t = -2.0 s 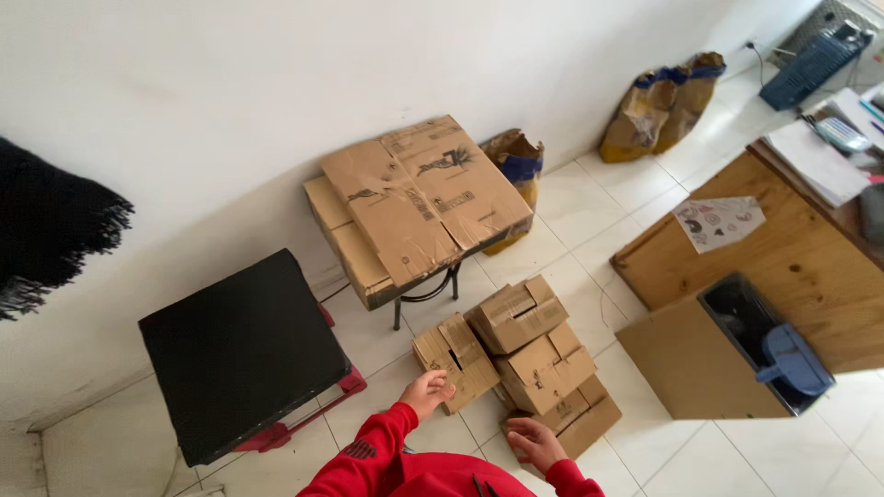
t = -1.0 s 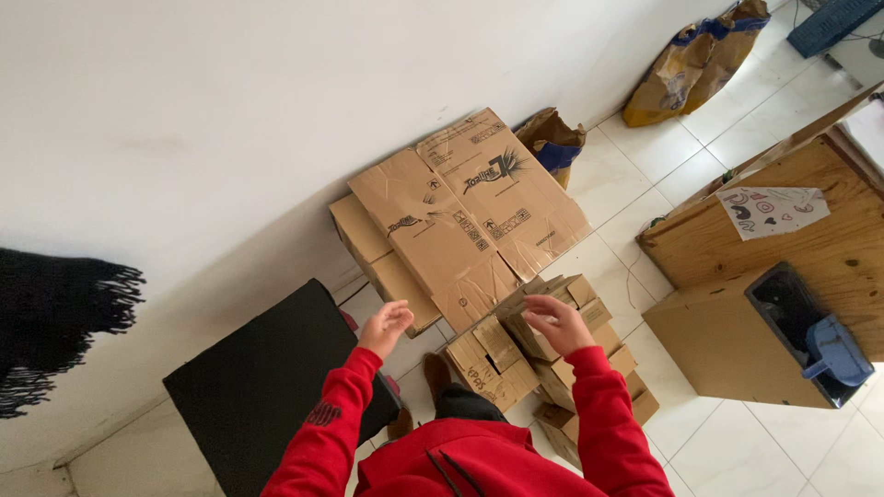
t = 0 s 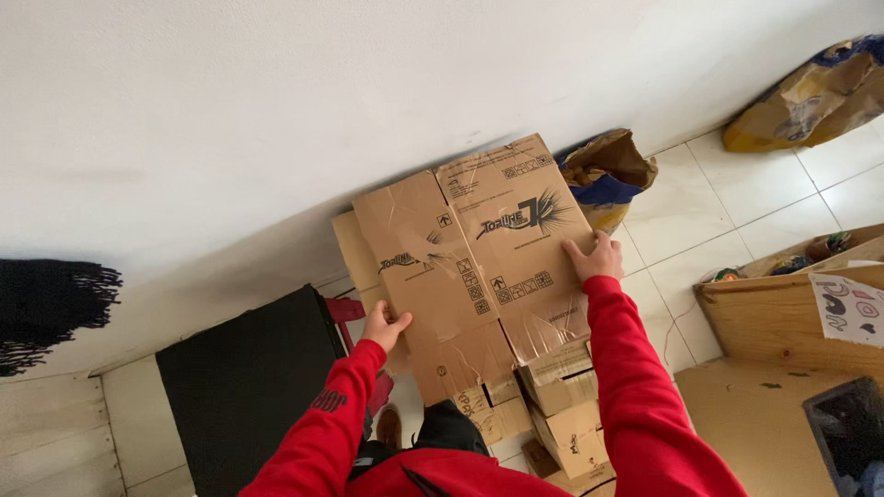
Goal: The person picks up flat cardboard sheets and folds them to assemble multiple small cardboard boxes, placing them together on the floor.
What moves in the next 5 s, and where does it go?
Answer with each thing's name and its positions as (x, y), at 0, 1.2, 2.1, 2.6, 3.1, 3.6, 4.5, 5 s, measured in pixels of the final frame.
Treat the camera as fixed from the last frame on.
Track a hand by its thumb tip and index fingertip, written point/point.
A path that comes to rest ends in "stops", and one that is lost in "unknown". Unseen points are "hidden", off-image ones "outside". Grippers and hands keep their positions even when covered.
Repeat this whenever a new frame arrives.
brown Topline cardboard box: (474, 262) (318, 344) (196, 441) (193, 429) outside (147, 475) (179, 468) (171, 478)
left hand: (418, 310)/(394, 301) (214, 433)/(204, 415) outside outside (83, 476)/(95, 428) (96, 419)/(109, 374) (142, 413)/(123, 393) (149, 413)/(103, 410)
right hand: (563, 240)/(594, 231) (433, 349)/(460, 324) (256, 422)/(250, 379) outside outside outside (153, 437)/(203, 398) (163, 436)/(182, 390)

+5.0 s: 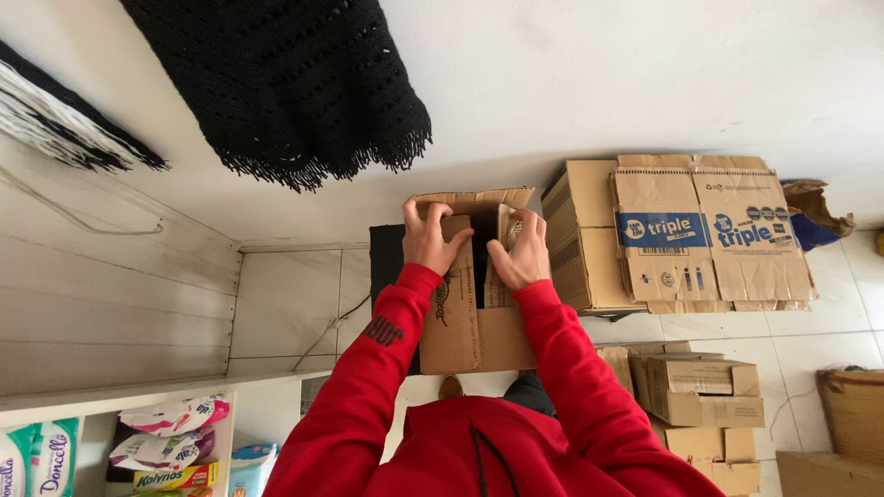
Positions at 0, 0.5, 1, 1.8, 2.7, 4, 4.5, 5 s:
left hand: (471, 231)/(447, 213) (474, 224)/(486, 193) (479, 251)/(483, 243) (467, 270)/(475, 259) (416, 272)/(421, 257) (443, 336)/(412, 282) (435, 340)/(416, 286) (444, 333)/(422, 280)
right hand: (493, 247)/(513, 219) (515, 244)/(536, 207) (526, 245)/(543, 211) (485, 246)/(516, 210) (548, 253)/(525, 254) (491, 389)/(495, 332) (491, 334)/(513, 291) (458, 301)/(491, 246)

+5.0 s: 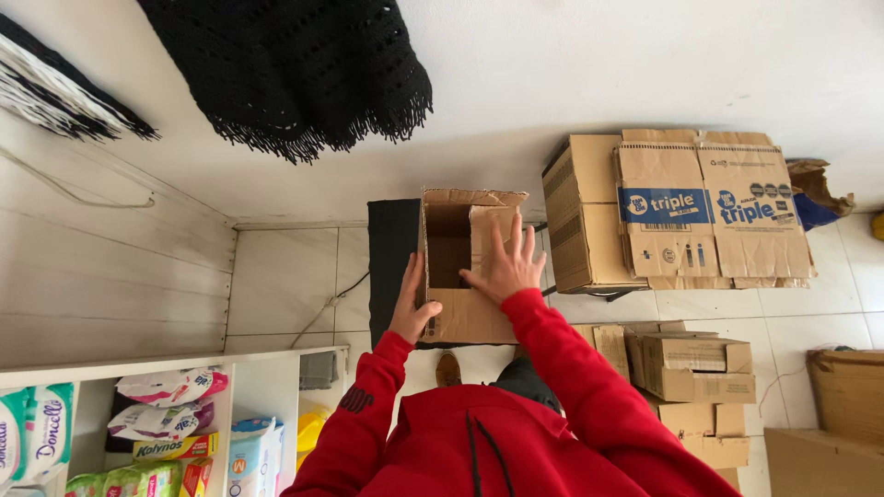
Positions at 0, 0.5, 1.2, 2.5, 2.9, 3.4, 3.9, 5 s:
brown Topline cardboard box: (471, 266) (467, 261) (474, 262) (472, 273) (474, 273) (475, 272) (472, 271) (518, 320)
left hand: (444, 306)/(422, 252) (472, 316)/(461, 266) (476, 188)/(452, 206) (475, 252)/(490, 237) (474, 258)/(482, 259) (444, 253)/(421, 223) (445, 256)/(423, 236) (461, 296)/(473, 280)
right hand: (458, 274)/(493, 219) (469, 245)/(501, 191) (484, 236)/(506, 204) (491, 235)/(511, 195) (488, 236)/(507, 201) (473, 237)/(510, 203) (475, 232)/(513, 201) (539, 356)/(563, 317)

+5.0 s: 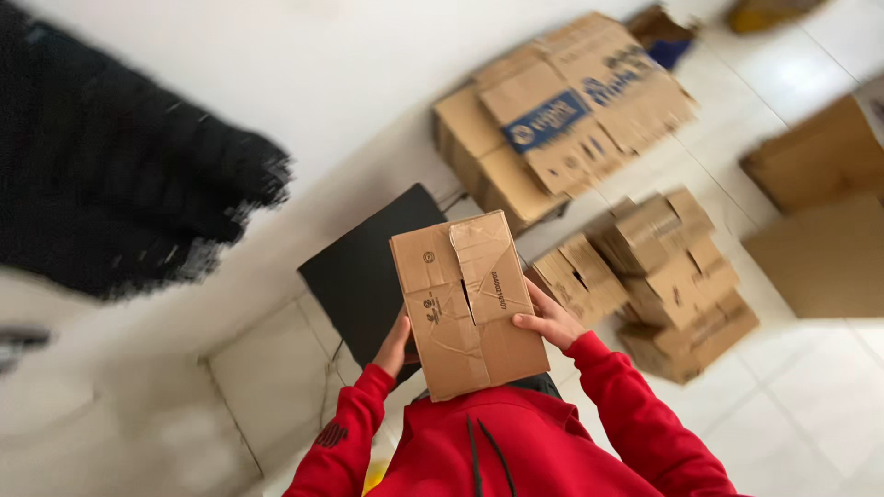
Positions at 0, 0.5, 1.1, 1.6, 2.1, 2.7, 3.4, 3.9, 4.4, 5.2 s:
brown Topline cardboard box: (468, 305) (553, 381) (657, 484) (639, 429) (621, 391) (611, 375) (617, 354) stops
left hand: (411, 312)/(417, 289) (532, 394)/(530, 335) (664, 481)/(685, 433) (683, 429)/(697, 410) (650, 383)/(666, 374) (639, 359)/(656, 355) (593, 385)/(594, 375) (662, 418)/(655, 401) (549, 365)/(546, 347) (530, 216)/(524, 211)
right hand: (508, 320)/(512, 272) (592, 439)/(621, 406) outside (720, 481)/(669, 459) (669, 415)/(625, 412) (655, 389)/(620, 393) (650, 454)/(642, 449) (757, 496)/(744, 489) (672, 376)/(665, 373) (639, 253)/(632, 248)

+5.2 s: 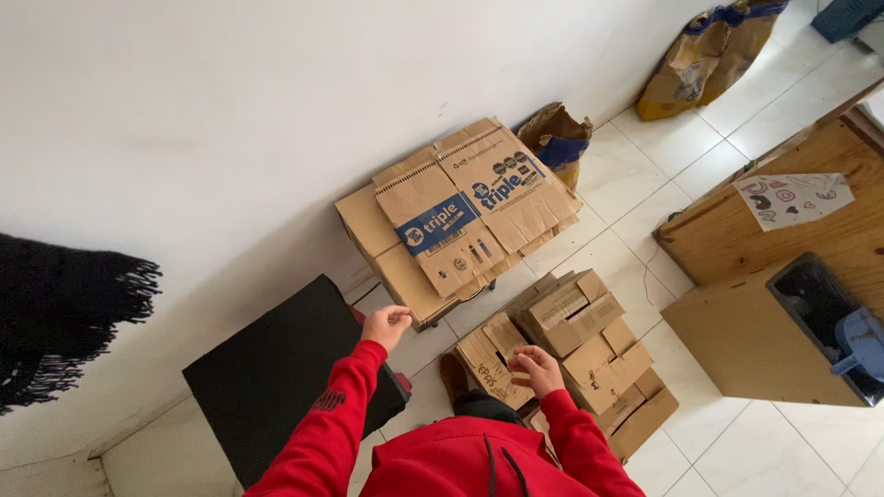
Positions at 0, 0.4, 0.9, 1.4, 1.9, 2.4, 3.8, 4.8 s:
cardboard box with blue Triple logo: (474, 204) (472, 217) (468, 219) (458, 229) (355, 310) (257, 401) (273, 384) (279, 380)
left hand: (410, 318)/(408, 311) (412, 256)/(399, 250) (415, 247)/(400, 251) (393, 266)/(385, 257) (285, 378)/(265, 366) (182, 496)/outside (197, 365)/(215, 346) (199, 391)/(192, 348)
right hand: (518, 355)/(513, 349) (542, 250)/(541, 244) (528, 192)/(543, 175) (528, 198)/(541, 198) (438, 269)/(438, 251) (343, 342)/(341, 321) (311, 439)/(319, 427) (276, 395)/(291, 365)

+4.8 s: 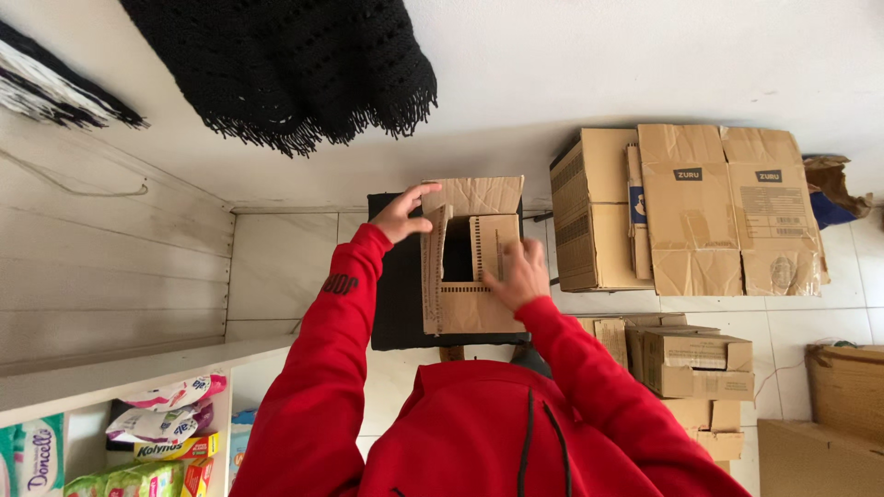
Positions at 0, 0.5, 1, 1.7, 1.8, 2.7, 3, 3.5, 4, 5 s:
cardboard box with blue Triple logo: (472, 258) (470, 263) (473, 270) (468, 268) (467, 267) (469, 273) (470, 273) (469, 242) (468, 238) (464, 269)
left hand: (434, 228)/(441, 188) (456, 242)/(440, 195) (448, 228)/(441, 224) (432, 234)/(428, 232) (434, 239)/(431, 233) (441, 281)/(434, 227) (440, 262)/(418, 251) (408, 248)/(412, 236) (404, 263)/(412, 244) (427, 244)/(439, 225)
right hand: (481, 271)/(506, 255) (473, 241)/(497, 216) (505, 237)/(512, 215) (514, 236)/(513, 218) (506, 236)/(512, 220) (466, 241)/(497, 220) (508, 245)/(520, 245) (545, 240)/(521, 238) (494, 304)/(518, 242) (487, 329)/(490, 322)

